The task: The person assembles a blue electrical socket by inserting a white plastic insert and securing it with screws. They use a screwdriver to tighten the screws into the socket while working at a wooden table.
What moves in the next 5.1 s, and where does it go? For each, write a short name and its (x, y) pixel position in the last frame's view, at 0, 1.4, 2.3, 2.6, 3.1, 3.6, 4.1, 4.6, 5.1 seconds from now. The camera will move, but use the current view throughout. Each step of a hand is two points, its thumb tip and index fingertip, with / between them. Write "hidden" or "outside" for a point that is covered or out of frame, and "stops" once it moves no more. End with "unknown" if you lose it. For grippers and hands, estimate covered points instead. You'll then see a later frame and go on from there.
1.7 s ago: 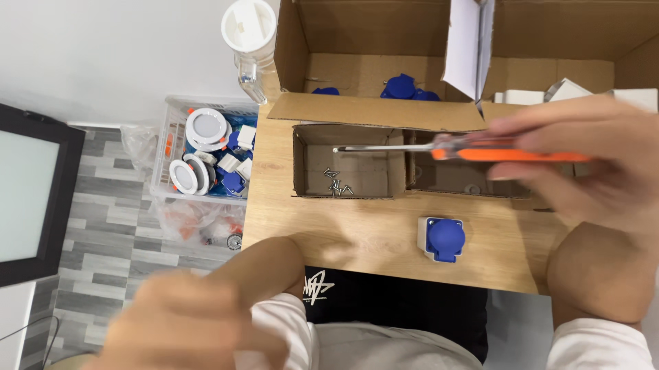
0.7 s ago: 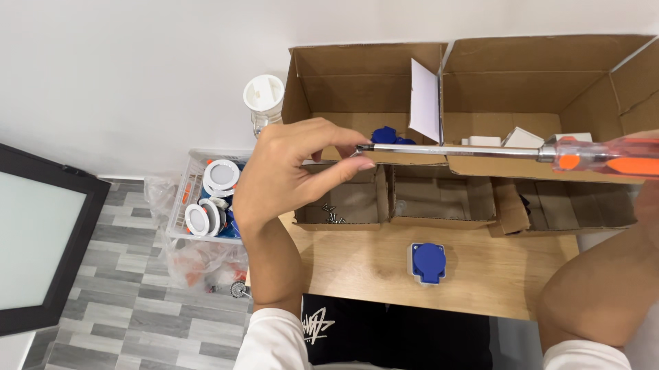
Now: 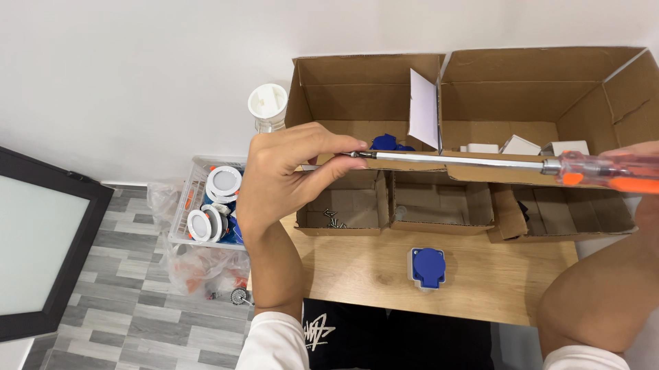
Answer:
orange-handled screwdriver: (556, 168) (588, 247) (554, 227) (548, 227) (527, 236) (520, 231) (511, 231) (511, 231) (505, 231)
blue electrical socket: (427, 267) (427, 267) (444, 264) (441, 261) (435, 264) stops
small metal screw: (352, 154) (424, 262) (501, 235) (489, 228) (478, 233) hidden hidden hidden hidden
left hand: (365, 167)/(365, 153) (402, 243)/(415, 192) (458, 298)/(464, 266) (459, 297)/(457, 255) (447, 292)/(453, 255) stops
right hand: (600, 190)/(591, 179) (658, 236)/(641, 245) (571, 246)/(568, 210) (566, 249)/(563, 216) (539, 257)/(542, 225) (497, 248)/(515, 221) (549, 242)/(499, 219) (489, 247)/(508, 221) (546, 247)/(513, 231)

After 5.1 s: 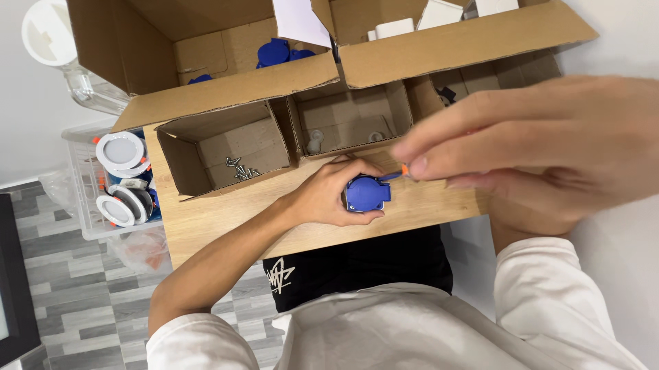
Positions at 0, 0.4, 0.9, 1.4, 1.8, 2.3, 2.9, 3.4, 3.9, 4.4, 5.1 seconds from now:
orange-handled screwdriver: (414, 170) (431, 185) (433, 185) (431, 174) (430, 173) (431, 186) (425, 184) (427, 189) (432, 196) (431, 204) (424, 196)
right hand: (466, 178)/(422, 170) (398, 232)/(403, 173) (488, 192)/(455, 207) (410, 204)/(407, 159) (475, 189)/(440, 189) (394, 244)/(424, 174) (443, 216)/(433, 202) (418, 244)/(420, 184) (469, 209)/(425, 230) (404, 227)/(400, 192) (430, 227)/(405, 194)

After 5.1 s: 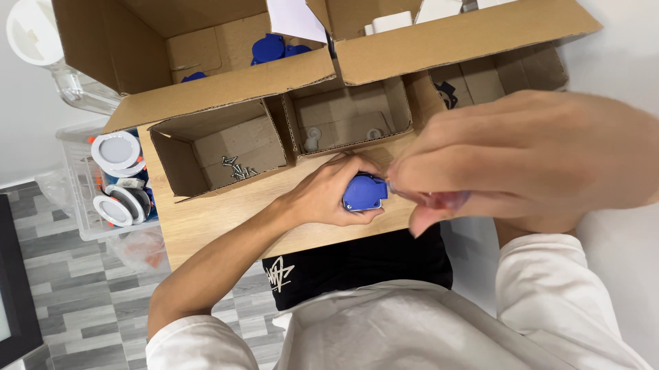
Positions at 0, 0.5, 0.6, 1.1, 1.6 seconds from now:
orange-handled screwdriver: (424, 196) (434, 202) (428, 196) (427, 191) (461, 189)
right hand: (431, 228)/(404, 194) (435, 224)/(402, 183) (457, 216)/(416, 218) (441, 232)/(443, 192) (519, 238)/(486, 190)

